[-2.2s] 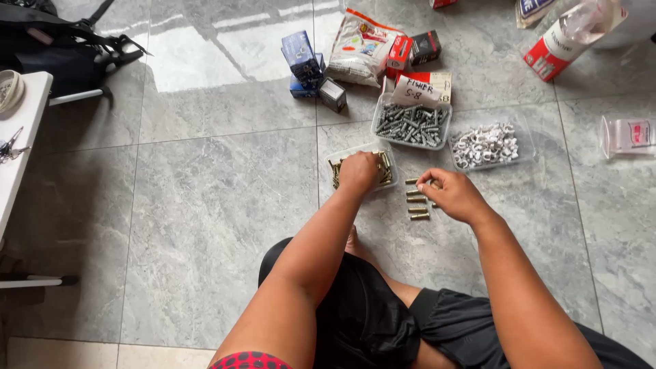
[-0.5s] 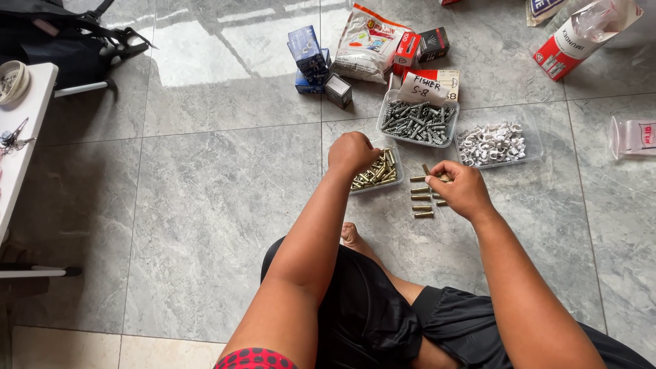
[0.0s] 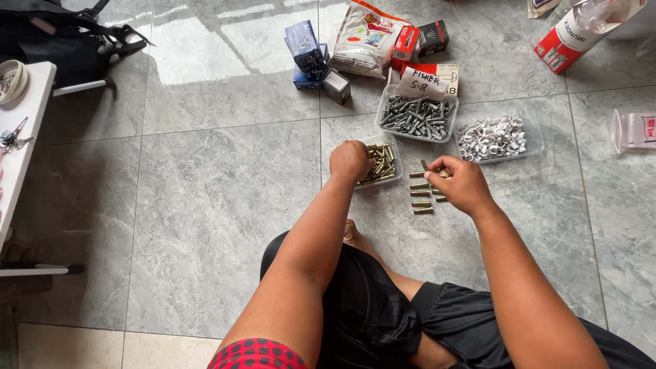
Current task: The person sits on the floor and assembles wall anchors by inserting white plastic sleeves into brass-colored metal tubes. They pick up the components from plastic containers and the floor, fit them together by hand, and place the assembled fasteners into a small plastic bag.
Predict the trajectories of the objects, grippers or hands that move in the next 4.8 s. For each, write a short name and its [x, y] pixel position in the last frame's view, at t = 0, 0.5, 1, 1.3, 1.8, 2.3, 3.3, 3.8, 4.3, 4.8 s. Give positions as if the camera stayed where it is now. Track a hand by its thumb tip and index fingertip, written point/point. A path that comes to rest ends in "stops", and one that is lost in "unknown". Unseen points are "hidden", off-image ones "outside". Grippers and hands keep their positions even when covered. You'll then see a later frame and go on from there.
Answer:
left hand: [371, 161]/[367, 160] [364, 133]/[383, 133] [368, 140]/[382, 138] [369, 141]/[383, 138] [365, 149]/[368, 151] [357, 163]/[353, 165] [352, 160]/[348, 163] [344, 156]/[341, 158] [349, 159]/[346, 160] [352, 160]/[347, 163]

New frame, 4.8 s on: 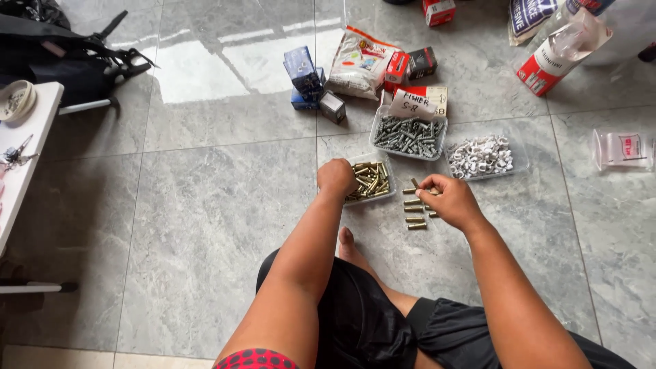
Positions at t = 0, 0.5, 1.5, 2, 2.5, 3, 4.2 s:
brass sleeve anchor: [415, 184] [415, 184] [414, 185] [423, 175] [422, 175] [414, 180] [433, 171]
left hand: [348, 176]/[343, 179] [347, 175]/[342, 175] [383, 171]/[378, 173] [395, 171]/[394, 172] [397, 179]/[393, 178] [398, 181]/[385, 174] [397, 169]/[389, 167]
right hand: [419, 194]/[419, 191] [418, 196]/[419, 194] [416, 195]/[420, 191] [426, 181]/[420, 183] [425, 185]/[417, 185] [419, 188]/[411, 188] [425, 176]/[415, 167]

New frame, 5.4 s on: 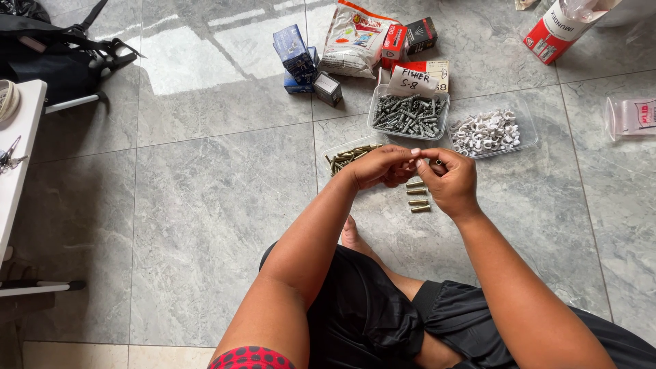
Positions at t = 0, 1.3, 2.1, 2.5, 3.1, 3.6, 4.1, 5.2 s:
brass sleeve anchor: [436, 164] [448, 155] [449, 176] [451, 207] [453, 253] [456, 254] [451, 245] [444, 229]
left hand: [417, 152]/[411, 167] [386, 145]/[381, 146] [432, 154]/[438, 159] [437, 200]/[439, 207] [429, 223]/[431, 223] [429, 227]/[435, 225] [409, 221]/[403, 225] [410, 227]/[432, 225]
right hand: [418, 161]/[417, 158] [429, 155]/[425, 149] [435, 160]/[431, 156] [437, 217]/[434, 209] [434, 241]/[426, 236] [433, 245]/[427, 240] [448, 239]/[429, 226] [449, 230]/[436, 219]

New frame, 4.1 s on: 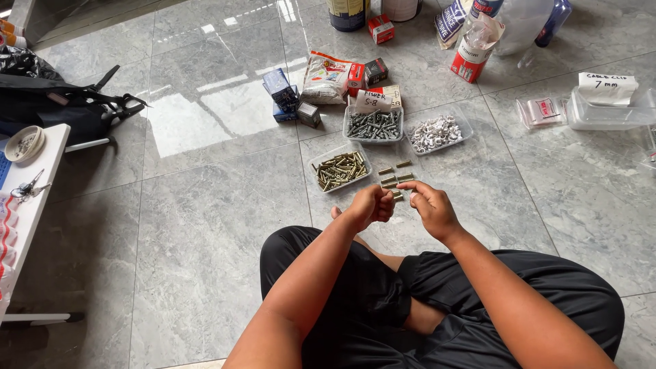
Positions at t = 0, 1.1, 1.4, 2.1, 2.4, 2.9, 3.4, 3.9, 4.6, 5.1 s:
brass sleeve anchor: [417, 201] [411, 193] [406, 193] [406, 191] [402, 191] [399, 192] [398, 200] [403, 206] [410, 195] [408, 195]
left hand: [384, 195]/[381, 199] [386, 199]/[403, 195] [388, 195]/[403, 197] [408, 188]/[405, 183] [404, 185]/[403, 183] [397, 183]/[395, 199] [402, 192]/[397, 206] [408, 198]/[396, 210] [410, 190]/[405, 208] [408, 185]/[407, 206]
right hand: [414, 196]/[398, 189] [415, 192]/[404, 185] [411, 192]/[403, 185] [415, 195]/[406, 186] [401, 200]/[399, 194] [424, 199]/[412, 188] [418, 195]/[410, 184] [417, 201]/[407, 188] [421, 191]/[408, 188] [409, 197]/[406, 192]

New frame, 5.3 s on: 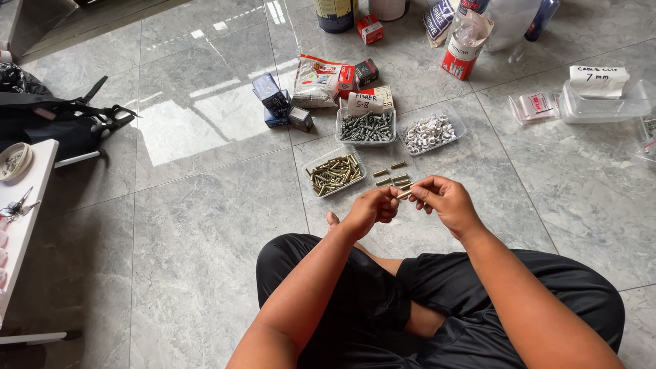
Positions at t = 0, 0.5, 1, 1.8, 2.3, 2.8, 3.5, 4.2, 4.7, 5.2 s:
brass sleeve anchor: [405, 195] [406, 192] [409, 189] [413, 196] [415, 200] [398, 207] [398, 204] [398, 201] [405, 201] [406, 198]
left hand: [390, 198]/[401, 196] [393, 195]/[406, 185] [392, 201]/[405, 192] [390, 201]/[404, 192] [387, 209]/[405, 192] [388, 212]/[405, 186] [389, 212]/[406, 188] [379, 207]/[400, 195] [403, 199]/[406, 208] [405, 198]/[405, 206]
right hand: [412, 189]/[411, 188] [415, 183]/[415, 187] [419, 182]/[418, 185] [423, 195]/[412, 192] [416, 192]/[416, 191] [401, 204]/[398, 204] [395, 216]/[398, 212] [408, 201]/[410, 203] [408, 198]/[408, 203] [409, 194]/[403, 194]

